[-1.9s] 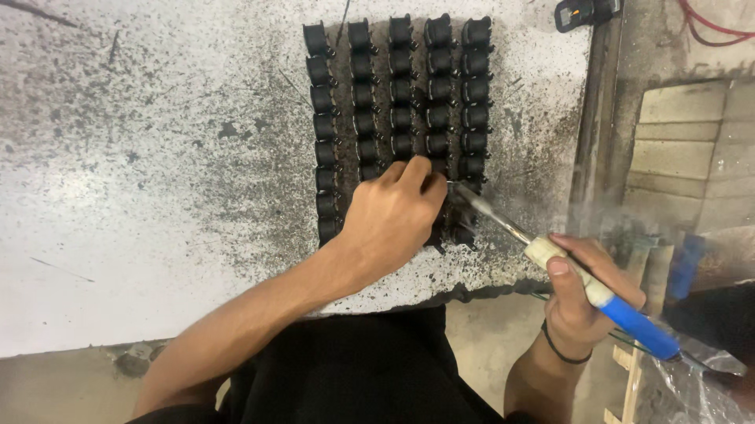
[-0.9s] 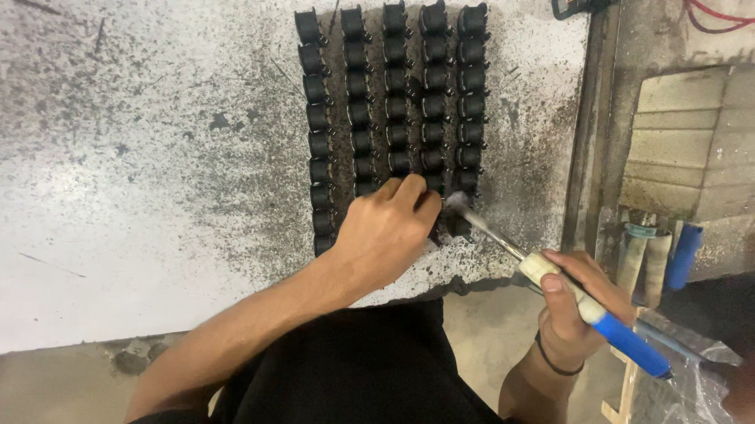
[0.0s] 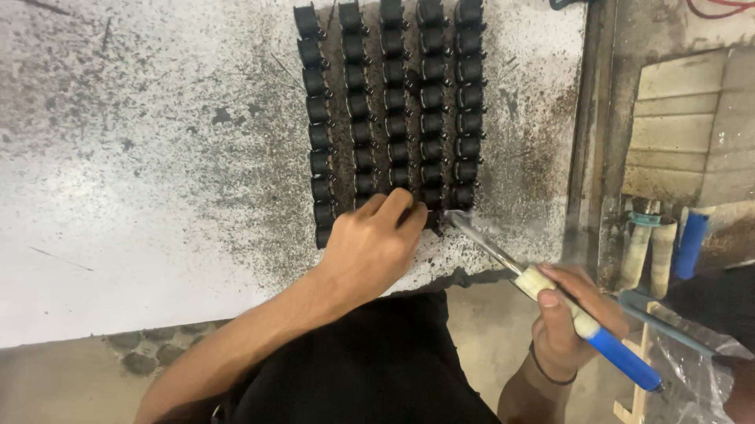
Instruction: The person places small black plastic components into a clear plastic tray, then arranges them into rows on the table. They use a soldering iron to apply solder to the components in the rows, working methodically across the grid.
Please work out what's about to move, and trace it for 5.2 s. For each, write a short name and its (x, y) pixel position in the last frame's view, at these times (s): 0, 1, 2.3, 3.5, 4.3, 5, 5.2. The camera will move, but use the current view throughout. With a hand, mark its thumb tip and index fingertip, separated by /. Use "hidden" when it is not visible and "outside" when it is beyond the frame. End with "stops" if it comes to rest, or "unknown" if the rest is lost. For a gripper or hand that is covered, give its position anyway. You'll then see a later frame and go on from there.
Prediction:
soldering iron with blue and cream handle: (559, 305) (548, 312) (545, 332) (496, 342) (516, 318) (542, 284) (533, 279)
left hand: (410, 233)/(422, 209) (428, 226)/(440, 210) (425, 249)/(434, 231) (399, 253)/(406, 235) (396, 237)/(406, 216) (389, 215)/(400, 190) (394, 218)/(402, 198)
right hand: (547, 292)/(553, 272) (521, 288)/(541, 266) (515, 307)/(534, 286) (476, 328)/(497, 303) (485, 297)/(505, 273) (528, 270)/(539, 254) (508, 263)/(520, 245)

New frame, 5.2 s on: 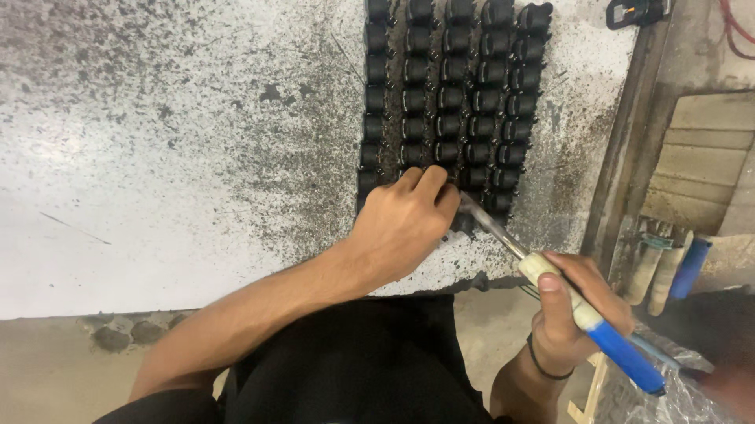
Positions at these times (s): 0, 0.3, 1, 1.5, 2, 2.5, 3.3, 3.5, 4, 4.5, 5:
soldering iron with blue and cream handle: (564, 291) (570, 298) (570, 265) (564, 265) (585, 238) (584, 233) (586, 214) (584, 210) (560, 215) (597, 188) (598, 179)
short thin solder wire: hidden hidden hidden hidden (478, 141) (475, 130) (469, 113) (469, 108) (470, 96) (471, 84) hidden
left hand: (424, 217)/(436, 198) (431, 214)/(446, 189) (431, 191)/(444, 171) (436, 192)/(449, 170) (435, 163)/(458, 132) (437, 166)/(446, 146) (441, 94)/(458, 70) (431, 130)/(442, 111) (441, 140)/(451, 120) (452, 78)/(462, 59) (440, 109)/(446, 94)
right hand: (542, 274)/(551, 257) (539, 275)/(556, 257) (549, 246)/(567, 230) (531, 237)/(553, 220) (579, 228)/(610, 220) (557, 213)/(575, 196) (577, 202)/(582, 189) (573, 196)/(580, 182) (528, 187)/(554, 169) (584, 177)/(603, 166) (576, 161)/(585, 150)

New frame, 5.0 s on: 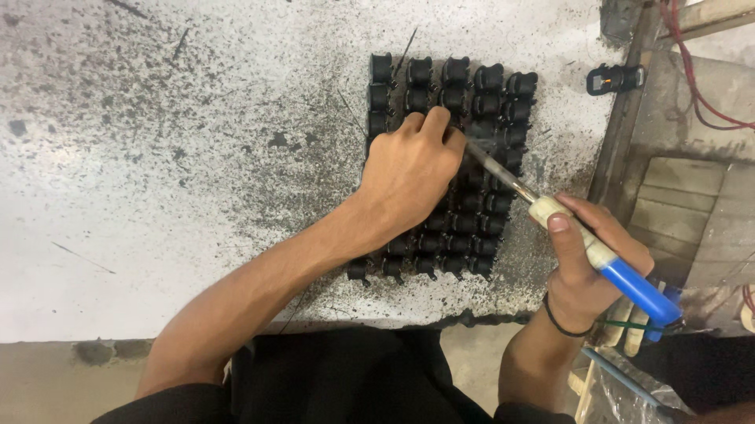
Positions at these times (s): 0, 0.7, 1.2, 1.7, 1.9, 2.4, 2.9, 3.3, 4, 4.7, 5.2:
soldering iron with blue and cream handle: (576, 233) (569, 222) (572, 223) (582, 207) (578, 201) (579, 198) (583, 194) (593, 170) (589, 166) (600, 171) (553, 171)
short thin solder wire: hidden hidden hidden hidden (464, 85) hidden hidden hidden hidden (434, 41) (436, 83)
left hand: (435, 155)/(441, 142) (442, 152)/(445, 142) (446, 153)/(453, 139) (483, 25)/(495, 18) (437, 88)/(452, 75) (440, 122)/(446, 112) (439, 126)/(455, 104) (438, 71)/(452, 59) (452, 93)/(460, 80) (402, 71)/(414, 55) (402, 100)/(413, 83)
right hand: (556, 215)/(565, 204) (538, 198)/(558, 187) (536, 198)/(558, 187) (581, 202)/(574, 175) (575, 195)/(573, 169) (566, 186)/(568, 163) (563, 181)/(572, 155) (581, 158)/(582, 131) (570, 152)/(574, 126) (584, 158)/(590, 130) (542, 160)/(542, 131)

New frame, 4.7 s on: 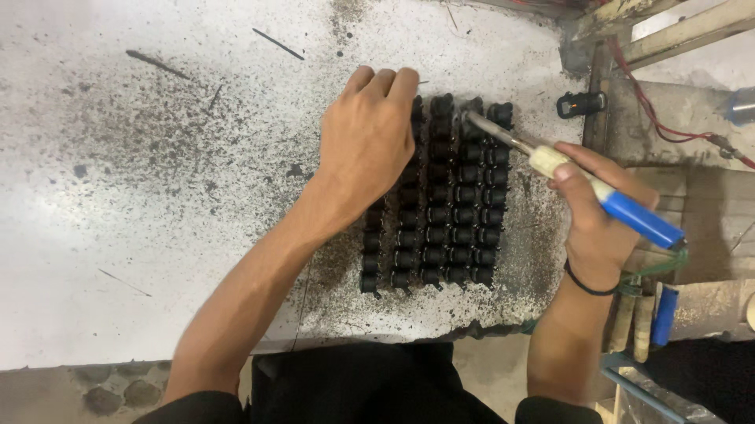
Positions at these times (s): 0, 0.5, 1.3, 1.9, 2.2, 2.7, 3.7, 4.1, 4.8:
soldering iron with blue and cream handle: (576, 179) (536, 182) (550, 178) (532, 204) (531, 205) (530, 194) (532, 230) (525, 230) (529, 254)
short thin solder wire: (422, 82) (427, 116) hidden hidden hidden hidden hidden hidden hidden
left hand: (398, 108)/(407, 95) (399, 133)/(408, 118) (402, 124)/(410, 111) (402, 158)/(411, 142) (402, 156)/(410, 140) (409, 155)/(415, 146) (404, 181)/(410, 166) (409, 178)/(416, 160) (404, 202)/(410, 188)
right hand: (560, 168)/(562, 145) (525, 173)/(522, 150) (535, 166)/(535, 143) (517, 195)/(520, 173) (517, 194)/(522, 174) (512, 184)/(516, 163) (520, 220)/(521, 199) (512, 220)/(520, 199) (517, 244)/(520, 224)

